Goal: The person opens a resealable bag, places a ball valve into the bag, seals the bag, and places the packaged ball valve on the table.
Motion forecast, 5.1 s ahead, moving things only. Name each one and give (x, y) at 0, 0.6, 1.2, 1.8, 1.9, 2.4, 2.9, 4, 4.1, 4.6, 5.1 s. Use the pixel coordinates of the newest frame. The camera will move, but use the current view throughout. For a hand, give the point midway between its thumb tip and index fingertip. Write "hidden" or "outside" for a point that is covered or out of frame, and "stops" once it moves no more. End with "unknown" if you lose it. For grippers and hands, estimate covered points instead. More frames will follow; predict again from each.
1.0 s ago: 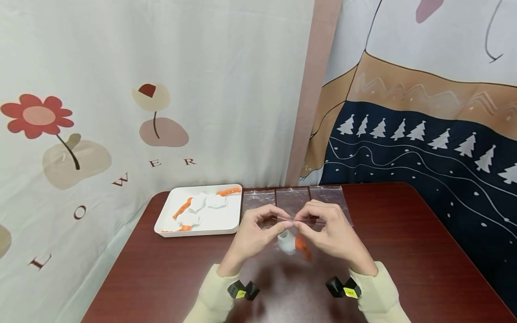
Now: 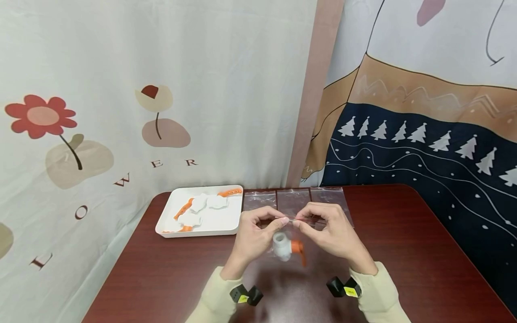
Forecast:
clear resealable bag with ball valve: (288, 246) (286, 243) (283, 240) (282, 237) (281, 236) (282, 236) (285, 245) (286, 249) (287, 249) (282, 244) (279, 240)
left hand: (282, 220) (278, 219) (273, 216) (267, 213) (266, 212) (264, 211) (279, 219) (283, 222) (283, 222) (275, 217) (267, 213)
right hand: (288, 224) (291, 223) (294, 222) (300, 221) (301, 220) (307, 221) (292, 226) (284, 227) (284, 227) (290, 224) (295, 221)

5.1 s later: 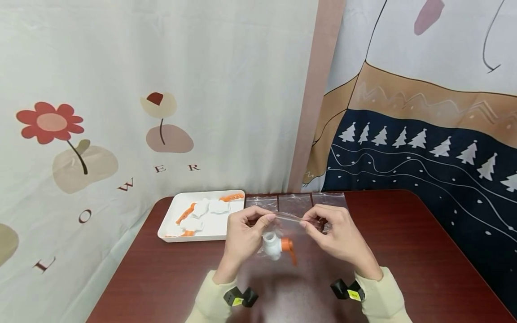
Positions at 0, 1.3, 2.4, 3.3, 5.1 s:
clear resealable bag with ball valve: (281, 244) (278, 237) (289, 234) (333, 223) (408, 242)
left hand: (269, 217) (259, 209) (255, 203) (233, 222) (229, 233)
right hand: (296, 226) (290, 232) (291, 221) (333, 210) (408, 236)

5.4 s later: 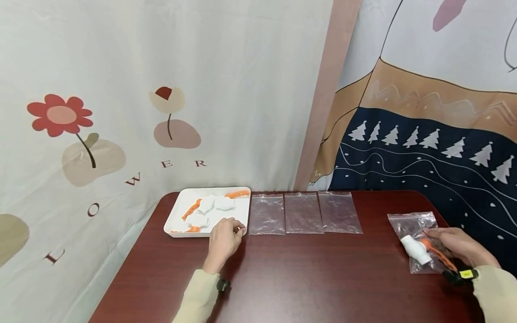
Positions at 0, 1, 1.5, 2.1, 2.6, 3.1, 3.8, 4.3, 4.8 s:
empty clear resealable bag: (339, 213) (339, 213) (339, 213) (339, 213) (339, 213) (339, 213) (338, 214) (340, 219) (341, 223)

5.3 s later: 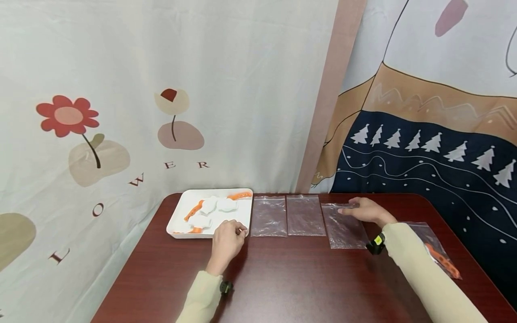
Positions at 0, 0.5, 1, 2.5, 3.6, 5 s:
empty clear resealable bag: (346, 226) (346, 226) (343, 227) (353, 225) (354, 219) (309, 240)
left hand: (238, 232) (238, 232) (238, 232) (239, 232) (238, 233) (283, 221)
right hand: (338, 208) (345, 208) (341, 213) (352, 202) (357, 195) (302, 218)

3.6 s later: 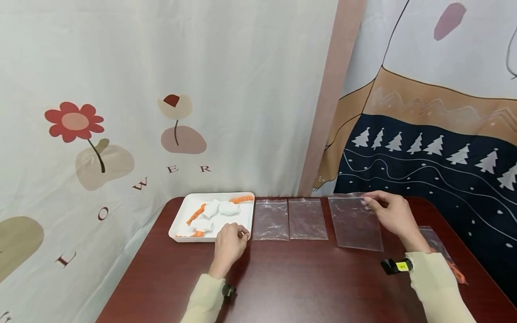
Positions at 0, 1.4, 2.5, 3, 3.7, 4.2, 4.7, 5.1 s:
empty clear resealable bag: (355, 222) (310, 243) (297, 244) stops
left hand: (240, 236) (284, 223) (281, 236) (287, 236) (292, 238) (292, 240) (286, 243) (281, 241)
right hand: (358, 198) (303, 221) (304, 223) (287, 238) (288, 240) (285, 242) (292, 241) (292, 239)

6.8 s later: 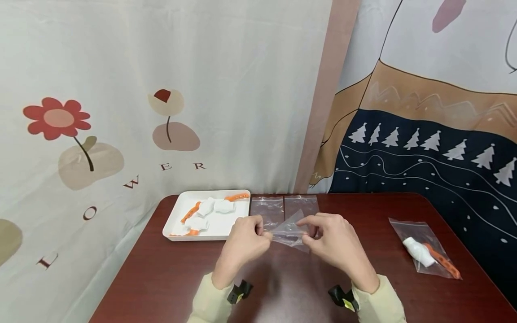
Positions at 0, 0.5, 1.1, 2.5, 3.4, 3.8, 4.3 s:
empty clear resealable bag: (289, 234) (295, 237) (301, 237) stops
white ball valve with orange handle: (195, 226) (195, 226) (195, 226) (203, 225) (205, 221) (209, 215) (214, 211)
left hand: (254, 238) (262, 230) (247, 216) (195, 225) (201, 219) (206, 212) (209, 202)
right hand: (294, 231) (292, 223) (301, 219) stops

